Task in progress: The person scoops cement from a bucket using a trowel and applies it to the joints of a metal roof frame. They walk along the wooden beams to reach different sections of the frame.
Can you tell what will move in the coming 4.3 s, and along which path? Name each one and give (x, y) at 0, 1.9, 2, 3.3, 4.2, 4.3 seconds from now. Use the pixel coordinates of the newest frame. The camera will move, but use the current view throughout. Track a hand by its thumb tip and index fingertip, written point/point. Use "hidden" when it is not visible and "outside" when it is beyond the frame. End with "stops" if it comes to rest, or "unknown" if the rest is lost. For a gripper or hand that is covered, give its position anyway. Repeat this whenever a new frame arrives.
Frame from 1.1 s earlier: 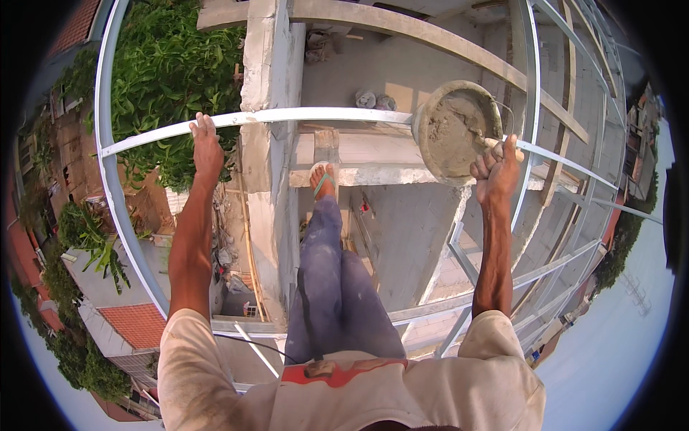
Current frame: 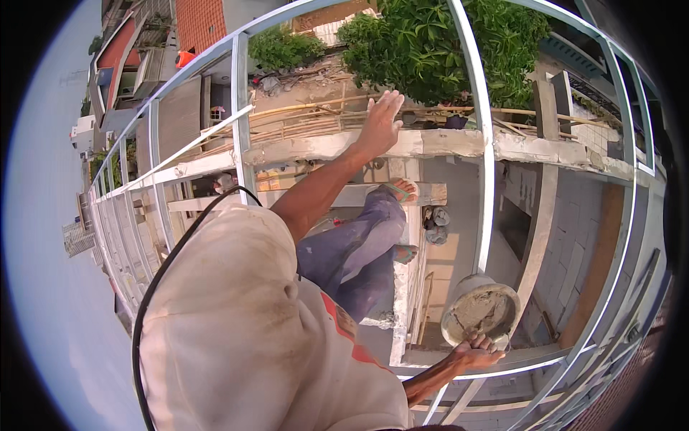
bucket of wet cement: (481, 314) (473, 302) (473, 301) (487, 316) (488, 322) (491, 320)
long white PVC pipe: (181, 152) (185, 144) (186, 145) (426, 114) (536, 155) (540, 150)
left hand: (397, 120)/(398, 94) (271, 126)/(264, 119) (271, 129)/(265, 122) (403, 119)/(390, 106) (467, 119)/(435, 121) (467, 114)/(438, 116)
right hand: (505, 355)/(495, 340) (528, 290)/(515, 297) (529, 288)/(515, 295) (500, 361)/(480, 360) (493, 360)/(473, 357) (495, 358)/(475, 355)

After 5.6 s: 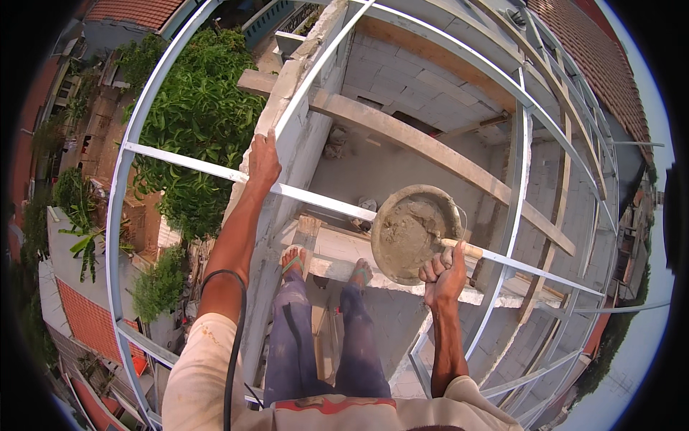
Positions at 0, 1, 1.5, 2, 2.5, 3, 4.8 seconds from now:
bucket of wet cement: (417, 234) (419, 231) (417, 226) (411, 222) (361, 182) (354, 164) (503, 49)
wooden-handled trowel: (439, 240) (443, 239) (440, 232) (435, 226) (395, 177) (391, 148) (516, 52)
left hand: (269, 158)/(269, 131) (331, 186)/(314, 194) (312, 207)/(312, 200) (313, 207)/(314, 206) (318, 206)/(319, 203) (326, 205)/(324, 197) (409, 36)/(411, 23)
right hand: (466, 243)/(451, 269) (463, 237)/(448, 265) (437, 240)/(444, 258) (415, 241)/(437, 253) (400, 219)/(437, 237) (379, 175)/(414, 176) (520, 45)/(525, 47)

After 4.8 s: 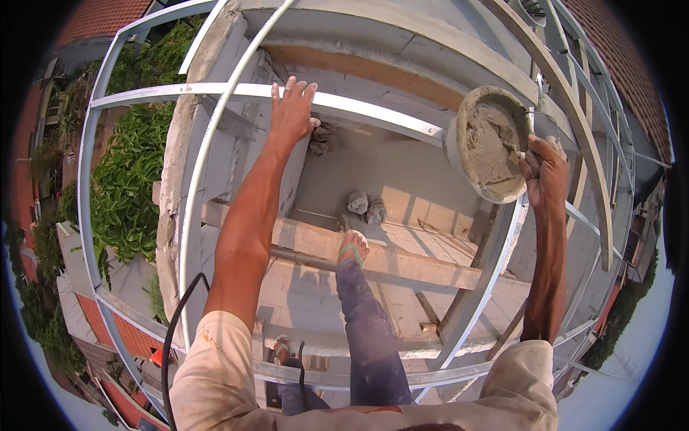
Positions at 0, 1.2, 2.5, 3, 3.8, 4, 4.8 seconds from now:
bucket of wet cement: (490, 144) (501, 132) (523, 128) (534, 111) outside outside (491, 12)
wooden-handled trowel: (519, 156) (525, 146) (550, 158) (557, 110) outside outside (511, 17)
left hand: (312, 113)/(310, 86) (301, 111)/(311, 101) (307, 130)/(305, 120) outside unknown
right hand: (534, 139)/(543, 144) (523, 152)/(542, 163) (526, 175)/(530, 172) (561, 150)/(564, 145) (548, 7)/(553, 12) (536, 5)/(538, 7) (495, 16)/(495, 23)

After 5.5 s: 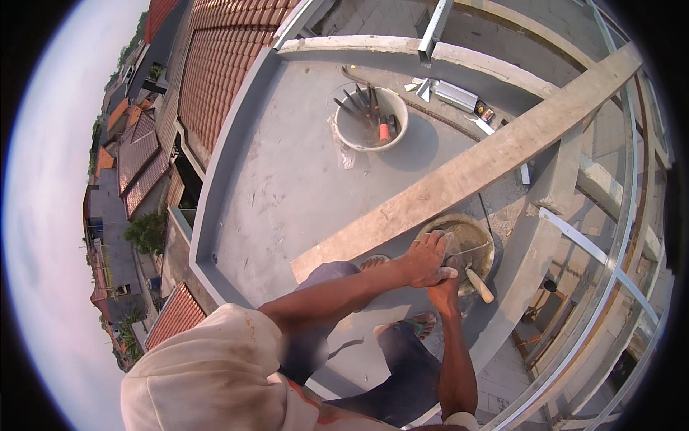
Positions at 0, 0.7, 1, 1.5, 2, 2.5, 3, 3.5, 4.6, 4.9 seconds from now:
bucket of wet cement: (458, 254) (454, 255) (454, 250) (453, 255) (459, 262) (460, 263) (457, 262) (457, 262) (456, 266) (456, 268)
wooden-handled trowel: (469, 270) (469, 268) (476, 273) (467, 278) (455, 289) (443, 300) (460, 295) (455, 293) (477, 304) (452, 291)
left hand: (450, 274)/(447, 236) (463, 218)/(465, 210) (480, 225)/(473, 208) (483, 221)/(465, 211) (479, 229)/(472, 219) (484, 225)/(473, 216) (485, 230)/(471, 213) (475, 223)/(469, 215) (483, 234)/(465, 225) (488, 238)/(467, 228)
right hand: (430, 267)/(437, 258) (470, 268)/(474, 265) (484, 283)/(487, 278) (468, 295)/(472, 290) (453, 298)/(459, 297) (441, 295)/(438, 301) (460, 302)/(465, 301) (454, 303)/(460, 307) (474, 318)/(481, 322) (448, 300)/(453, 306)

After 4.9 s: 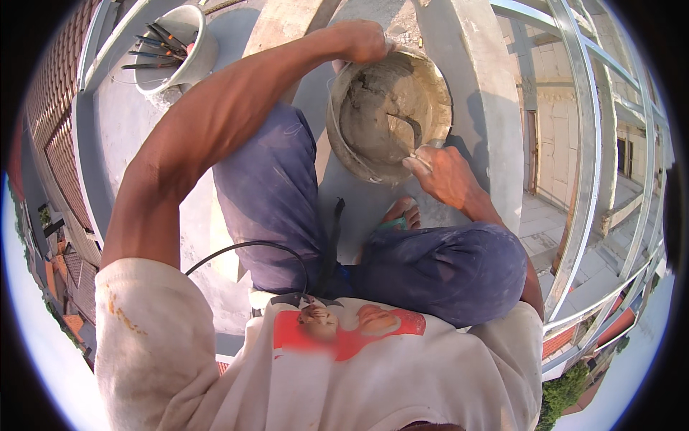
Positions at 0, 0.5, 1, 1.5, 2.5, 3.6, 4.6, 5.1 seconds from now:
bucket of wet cement: (389, 114) (393, 114) (390, 114) (390, 116) (368, 109) (367, 110) (367, 109) (379, 113)
wooden-handled trowel: (408, 142) (426, 131) (405, 141) (442, 145) (493, 43) (498, 1) (491, 12) (460, 105)
left hand: (399, 45)/(362, 57) (403, 48)/(366, 54) (402, 52)/(371, 58) (399, 48)/(370, 60) (346, 54)/(327, 59) (344, 52)/(323, 61) (350, 53)/(326, 60) (359, 62)/(344, 56)
right hand: (412, 163)/(425, 167) (451, 158)/(459, 156) (415, 164)/(426, 161) (458, 170)/(468, 163) (502, 75)/(491, 75) (543, 38)/(534, 24) (512, 28)/(521, 41) (492, 140)/(497, 122)

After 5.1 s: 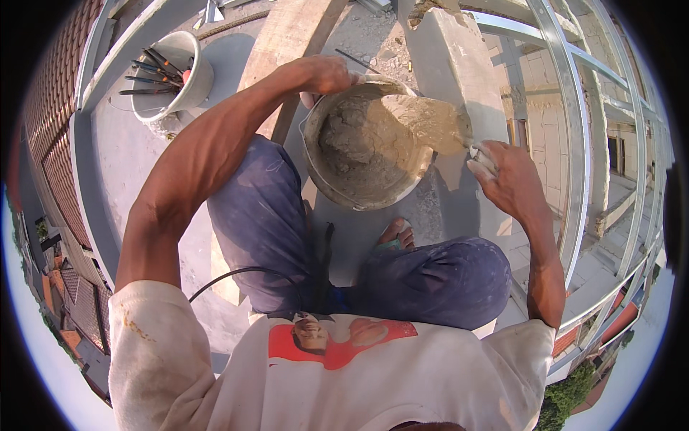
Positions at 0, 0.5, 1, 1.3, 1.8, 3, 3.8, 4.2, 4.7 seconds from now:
bucket of wet cement: (367, 142) (376, 147) (368, 145) (359, 142) stops
wooden-handled trowel: (445, 129) (397, 173) (397, 179) (472, 79) (505, 32) outside outside (460, 8) (464, 51)
left hand: (347, 92)/(333, 86) (375, 83)/(346, 93) (363, 80)/(328, 92) (337, 83)/(320, 89) (331, 80)/(309, 79) (344, 10)/outside unknown
right hand: (477, 162)/(481, 143) (419, 196)/(421, 185) (423, 203)/(424, 199) (485, 117)/(476, 115) (513, 55)/(515, 64) (497, 12)/(495, 1) (513, 21)/(514, 16) (480, 14)/(488, 18) (491, 59)/(498, 63)

